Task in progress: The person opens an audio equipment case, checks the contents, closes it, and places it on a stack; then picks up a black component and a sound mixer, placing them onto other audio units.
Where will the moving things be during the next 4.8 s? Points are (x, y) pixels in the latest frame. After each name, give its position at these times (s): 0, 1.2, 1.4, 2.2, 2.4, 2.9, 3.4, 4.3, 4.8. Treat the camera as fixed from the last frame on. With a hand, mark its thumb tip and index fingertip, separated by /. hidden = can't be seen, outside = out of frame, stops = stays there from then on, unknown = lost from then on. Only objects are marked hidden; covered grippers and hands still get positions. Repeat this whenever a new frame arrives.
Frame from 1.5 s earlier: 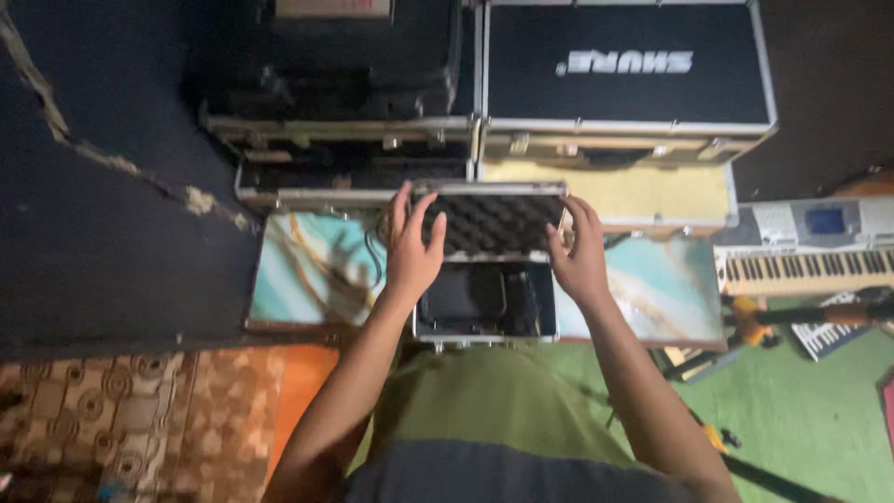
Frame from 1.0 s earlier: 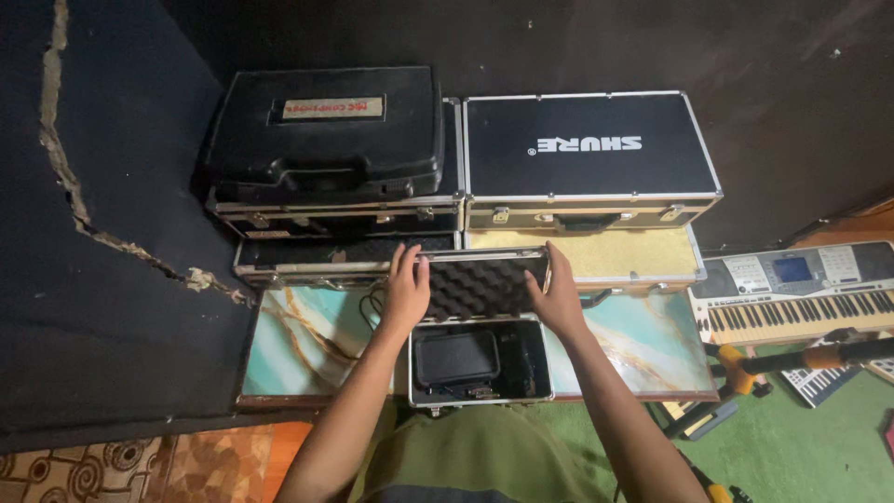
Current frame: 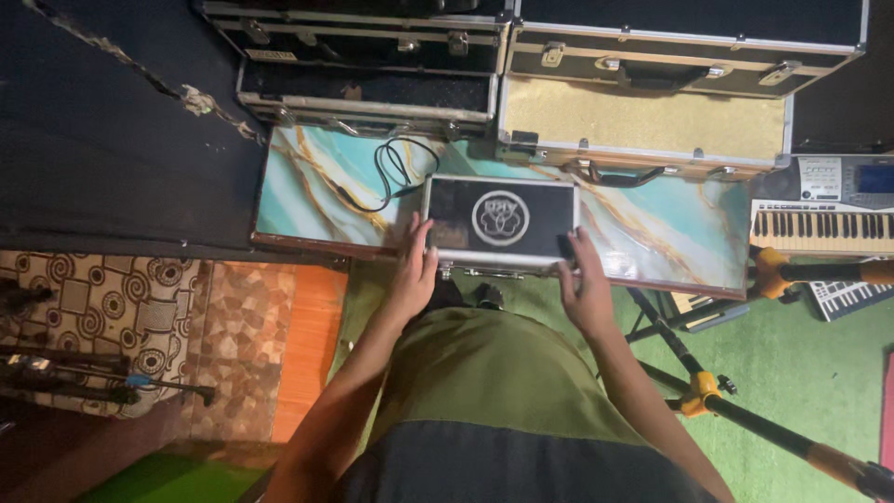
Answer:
small black AKG case with aluminium trim: (500, 224) (500, 226) (500, 226) (502, 197) (501, 189) stops
thin black cable: (393, 172) (393, 172) (393, 172) (393, 172) (393, 172) (393, 172) (393, 172) (365, 170) (352, 163)
left hand: (434, 250)/(428, 220) (440, 260)/(428, 230) (441, 261)/(420, 227) (447, 136)/(417, 96) (434, 128)/(408, 86) (266, 136)/(234, 100) (310, 178)/(306, 165) (327, 182)/(328, 180) (340, 169)/(348, 178)
right hand: (560, 264)/(571, 232) (554, 274)/(575, 242) (553, 272)/(580, 240) (573, 142)/(616, 101) (564, 148)/(611, 116) (389, 125)/(394, 69) (366, 172)/(362, 155) (377, 192)/(370, 181) (335, 203)/(313, 177)

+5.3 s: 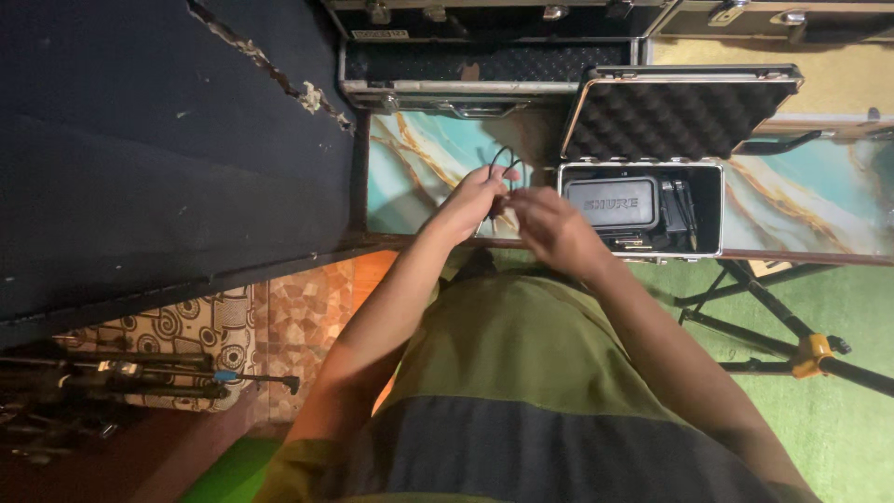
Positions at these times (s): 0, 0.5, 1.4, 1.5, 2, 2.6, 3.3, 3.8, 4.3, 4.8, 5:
thin black cable: (503, 179) (520, 182) (509, 170) (512, 171) (518, 170) (517, 173) (563, 176) (657, 210) (641, 236) stops
left hand: (504, 174)/(517, 176) (499, 157)/(502, 181) (517, 130)/(513, 155) (519, 131)/(513, 163) (510, 139)/(513, 164) (515, 140)/(533, 141) (576, 160)/(598, 158) (667, 209)/(673, 197) (635, 247)/(641, 226) (615, 251)/(617, 242) (611, 247)/(616, 243)
right hand: (520, 229)/(508, 201) (535, 177)/(530, 170) (552, 168)/(568, 153) (535, 184)/(529, 191) (540, 169)/(536, 156) (537, 191)/(530, 157) (566, 210)/(564, 191) (664, 230)/(660, 207) (660, 253)/(650, 219) (661, 260)/(653, 232) (667, 249)/(660, 240)

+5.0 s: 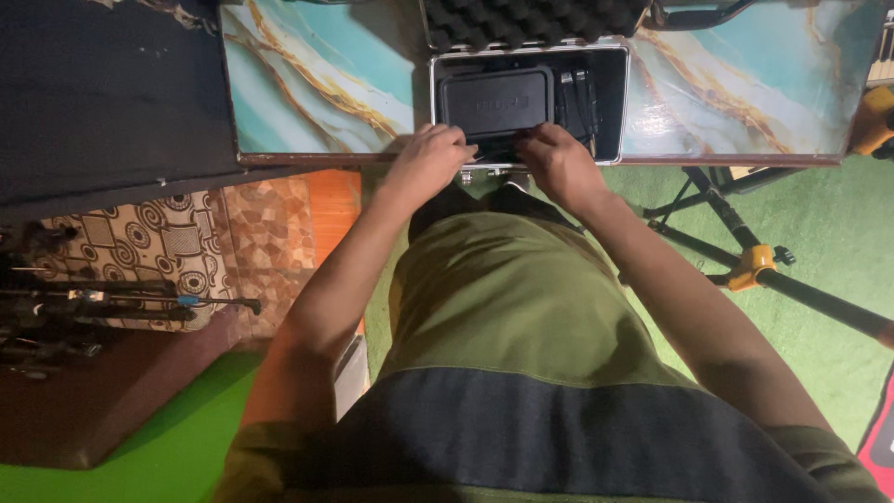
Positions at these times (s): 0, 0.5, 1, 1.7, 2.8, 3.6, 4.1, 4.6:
thin black cable: (494, 149) (493, 151) (502, 147) (496, 148) (501, 149) (513, 172) stops
left hand: (466, 158)/(474, 153) (469, 161)/(465, 159) (474, 151)/(473, 150) (467, 154)/(461, 150) (462, 159)/(461, 153) (468, 126)/(446, 78) outside outside
right hand: (526, 157)/(519, 147) (525, 156)/(520, 153) (524, 154)/(528, 147) (536, 148)/(534, 138) (522, 156)/(529, 147) (582, 132)/(599, 89) (658, 5)/outside outside

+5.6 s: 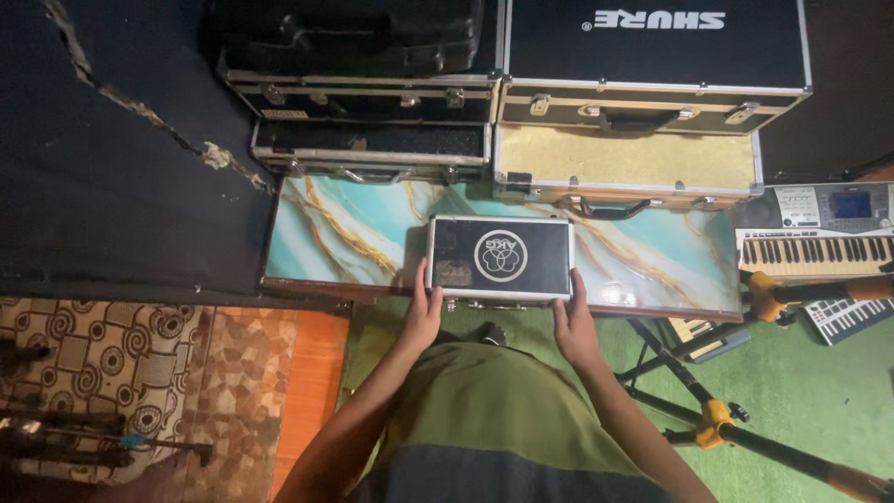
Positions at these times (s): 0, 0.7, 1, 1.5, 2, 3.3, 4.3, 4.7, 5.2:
small black AKG case with aluminium trim: (500, 260) (500, 254) (499, 264) (500, 227) stops
left hand: (439, 286)/(424, 257) (432, 277)/(424, 256) (431, 261)/(418, 236) (432, 210)/(428, 187) (440, 199)/(437, 187) (550, 230)/(557, 187) (547, 204)/(544, 194) stops
right hand: (557, 299)/(579, 269) (562, 294)/(581, 266) (568, 274)/(583, 244) (572, 206)/(578, 189) (573, 204)/(580, 185) (564, 233)/(579, 194) (571, 200)/(569, 201) (563, 206)/(567, 212) (559, 216)/(578, 190)

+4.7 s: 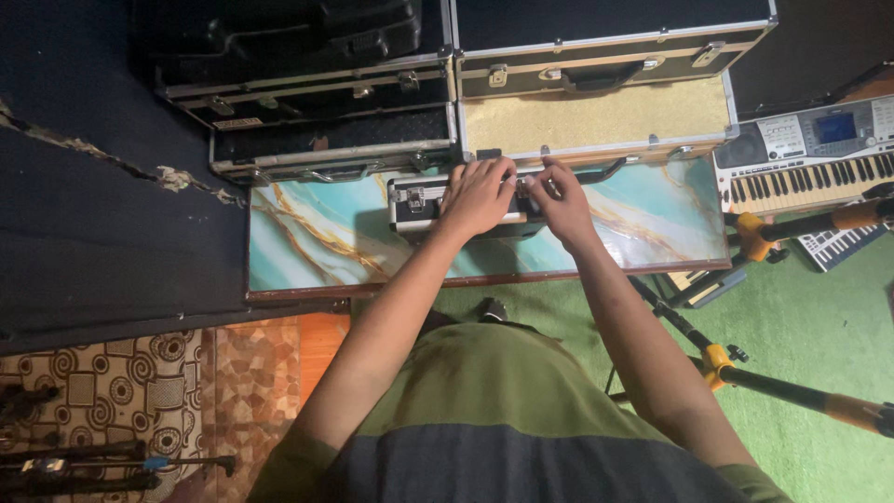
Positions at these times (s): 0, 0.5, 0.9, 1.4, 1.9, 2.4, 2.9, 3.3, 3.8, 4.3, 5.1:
small black AKG case with aluminium trim: (468, 204) (469, 203) (461, 205) (455, 198) (448, 192) (439, 189) (451, 191) (456, 194) (460, 195) (469, 199) (478, 208)
left hand: (512, 181)/(510, 174) (509, 180)/(508, 173) (398, 176)/(406, 161) (394, 207)/(394, 173) (391, 193)/(393, 174) (387, 198)/(387, 167) (399, 185)/(397, 176) (409, 199)/(405, 176) (409, 205)/(405, 176) (404, 172)/(403, 180) (399, 166)/(409, 177)
right hand: (529, 181)/(535, 186) (527, 191)/(544, 160) (521, 190)/(521, 167) (413, 208)/(410, 187) (402, 191)/(408, 181) (405, 200)/(404, 179) (402, 181)/(412, 175) (399, 195)/(417, 162) (398, 221)/(415, 168) (426, 191)/(431, 176) (547, 173)/(546, 174)

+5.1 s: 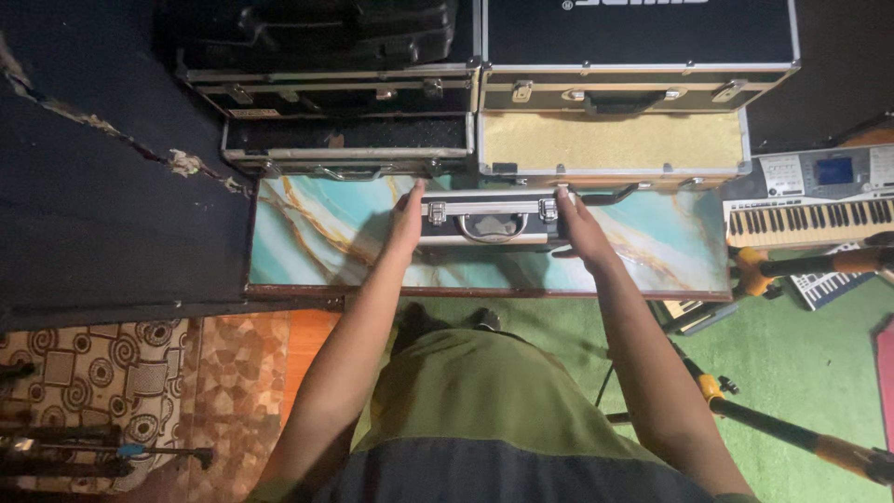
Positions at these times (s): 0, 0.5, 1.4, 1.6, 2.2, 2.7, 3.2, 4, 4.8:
small black AKG case with aluminium trim: (492, 221) (499, 248) (559, 205) (563, 177) (632, 72) outside outside outside outside
left hand: (418, 173)/(425, 183) (413, 221)/(425, 207) (430, 229)/(423, 150) (439, 197)/(434, 121) (512, 95)/(506, 34) outside outside outside (636, 0)/outside
right hand: (565, 193)/(562, 194) (581, 216)/(566, 213) (679, 238)/(693, 178) (684, 216)/(695, 164) (739, 109)/(755, 63) outside outside outside outside

